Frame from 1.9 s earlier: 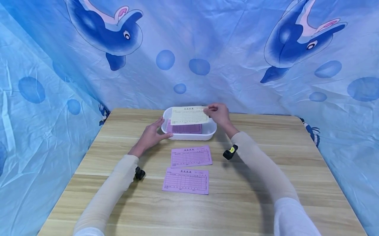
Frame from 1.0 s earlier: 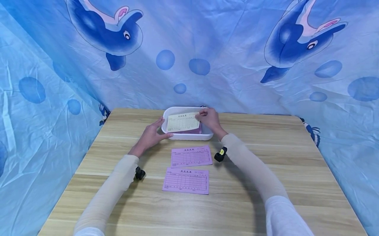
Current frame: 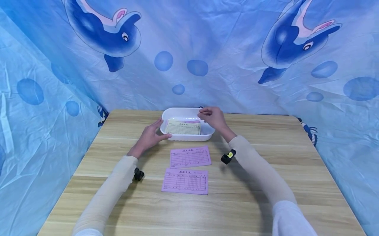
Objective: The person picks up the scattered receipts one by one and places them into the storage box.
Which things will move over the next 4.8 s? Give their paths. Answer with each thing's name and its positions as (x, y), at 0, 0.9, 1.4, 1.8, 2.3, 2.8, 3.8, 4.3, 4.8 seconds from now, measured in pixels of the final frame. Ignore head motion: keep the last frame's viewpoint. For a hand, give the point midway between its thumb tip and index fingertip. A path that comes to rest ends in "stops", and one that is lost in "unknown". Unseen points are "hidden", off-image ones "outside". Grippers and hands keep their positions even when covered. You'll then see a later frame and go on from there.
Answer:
pink receipt: (190, 157) (190, 157) (190, 157) (190, 157) (190, 157) (190, 158) (193, 155) (193, 153) (193, 149)
right hand: (195, 113) (200, 130) (202, 142) (203, 145) (203, 148) (202, 149) (205, 147) (206, 144) (206, 141)

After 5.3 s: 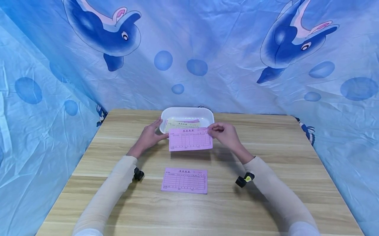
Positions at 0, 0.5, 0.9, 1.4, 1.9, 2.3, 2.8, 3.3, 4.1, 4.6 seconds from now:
pink receipt: (191, 139) (188, 129) (187, 122) (186, 117) (183, 119) (181, 123) (181, 126) stops
right hand: (205, 131) (203, 122) (202, 114) (199, 110) (195, 112) (192, 115) (191, 117) (193, 115) (201, 131) (200, 154)

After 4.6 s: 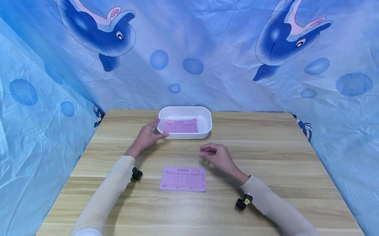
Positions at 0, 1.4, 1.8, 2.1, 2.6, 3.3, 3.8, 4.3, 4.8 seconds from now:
pink receipt: (183, 179) (183, 179) (183, 178) (184, 178) (187, 175) (188, 171) (189, 161) (188, 145) (185, 128)
right hand: (197, 153) (198, 173) (198, 173) (198, 173) (200, 170) (202, 164) (203, 155) (204, 140) (201, 123)

